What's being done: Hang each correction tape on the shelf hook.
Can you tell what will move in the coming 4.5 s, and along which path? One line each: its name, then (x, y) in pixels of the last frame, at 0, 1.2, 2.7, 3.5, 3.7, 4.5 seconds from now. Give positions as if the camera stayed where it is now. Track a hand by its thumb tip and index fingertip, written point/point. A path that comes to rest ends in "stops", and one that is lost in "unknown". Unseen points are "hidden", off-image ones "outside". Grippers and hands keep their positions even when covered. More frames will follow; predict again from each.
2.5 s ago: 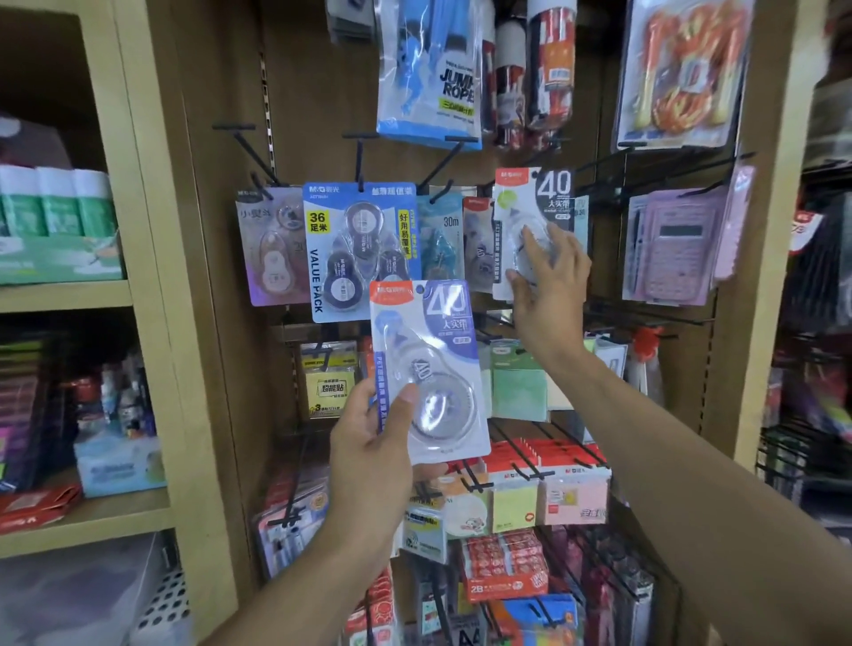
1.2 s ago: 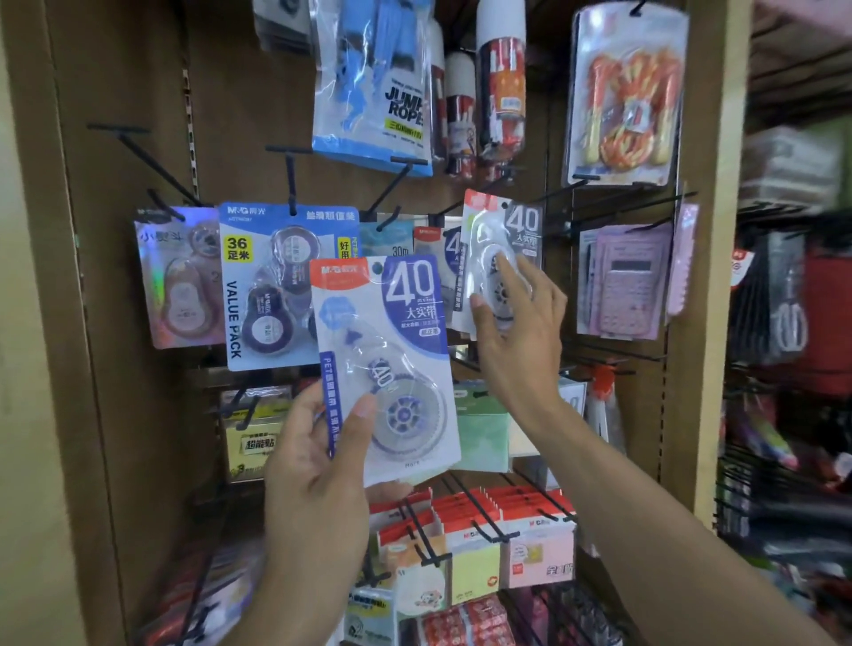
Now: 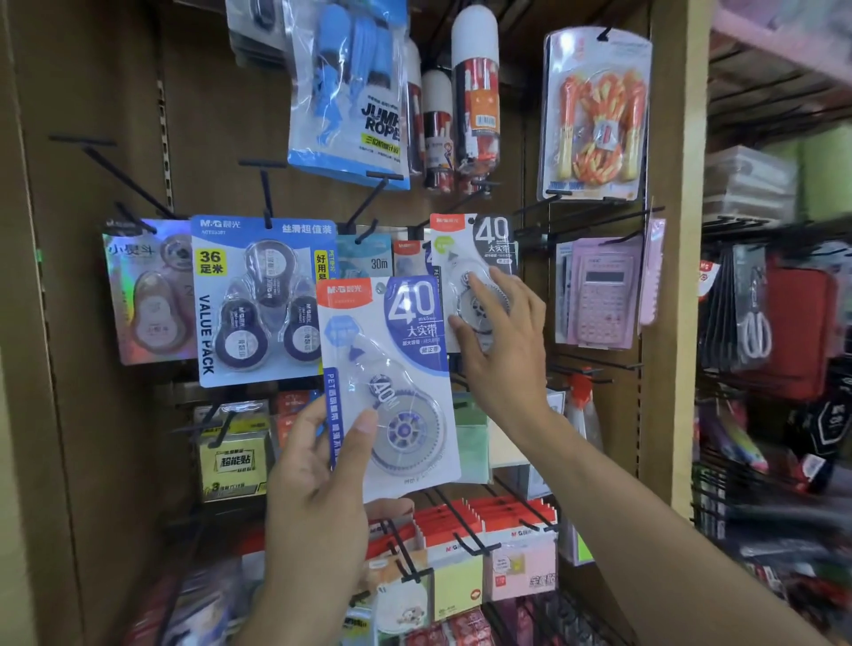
black 40m correction tape pack: (471, 280) (423, 300) hidden hidden hidden hidden
blue 40m correction tape pack: (389, 386) (355, 468) (421, 291) hidden hidden hidden
left hand: (365, 416)/(357, 389) (344, 451)/(341, 424) (344, 418)/(339, 348) outside outside outside
right hand: (456, 318)/(473, 277) (368, 486)/(379, 408) (418, 305)/(426, 281) outside/(488, 634) outside outside

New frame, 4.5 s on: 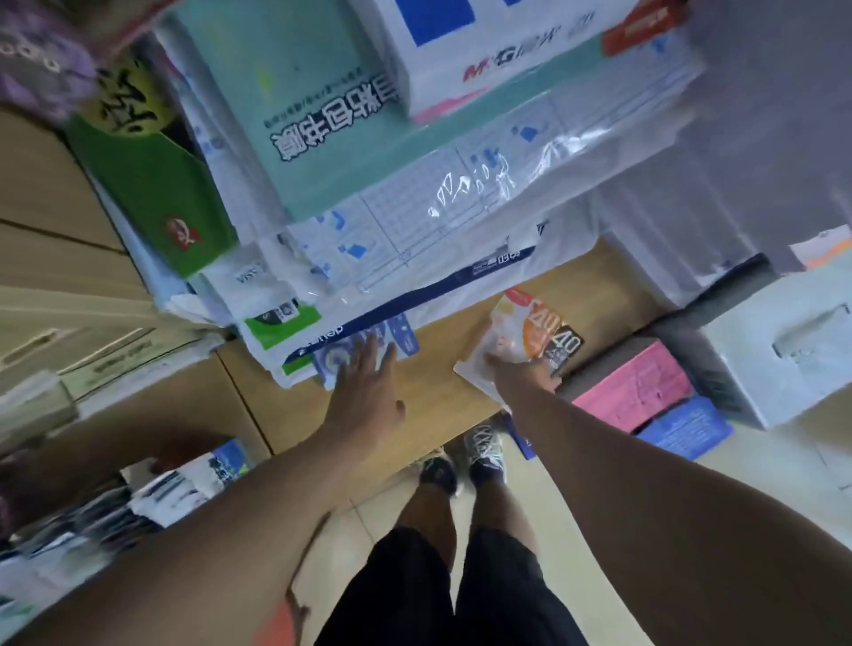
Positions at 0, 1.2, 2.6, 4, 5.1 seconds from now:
purple 30m correction tape pack: (365, 350) (400, 406) hidden hidden hidden
left hand: (402, 396)/(390, 334) (417, 431)/(382, 412) unknown
right hand: (483, 349)/(532, 363) (476, 344)/(512, 372) unknown

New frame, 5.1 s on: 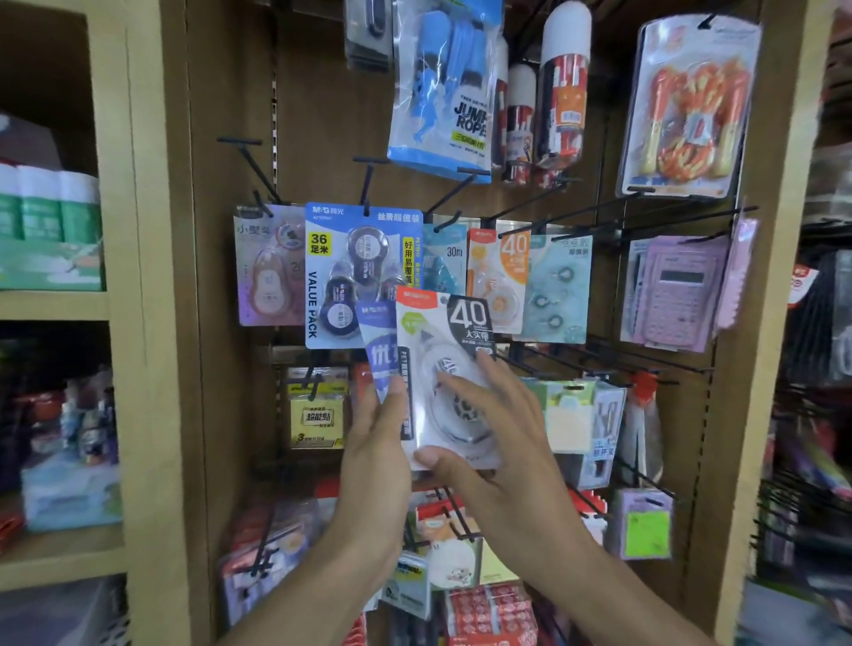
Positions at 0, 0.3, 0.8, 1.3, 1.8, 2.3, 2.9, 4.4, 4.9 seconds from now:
black 40m correction tape pack: (449, 376) (450, 376) (544, 259) (537, 277) (499, 278) (508, 277) stops
purple 30m correction tape pack: (381, 360) (380, 366) (413, 365) (425, 372) (397, 372) (425, 355) (453, 275) (444, 272) (452, 283)
left hand: (392, 357)/(386, 348) (411, 388)/(421, 362) (410, 375)/(419, 352) (416, 379)/(429, 353) (388, 380)/(400, 353) (396, 377)/(420, 358) (391, 360)/(390, 312) (400, 368)/(385, 297) (409, 395)/(391, 322)
right hand: (424, 454)/(436, 376) (435, 438)/(435, 386) (522, 293)/(533, 258) (524, 307)/(534, 271) (493, 293)/(504, 262) (408, 421)/(421, 363) (449, 332)/(453, 282) (446, 311)/(439, 281) (466, 342)/(456, 305)

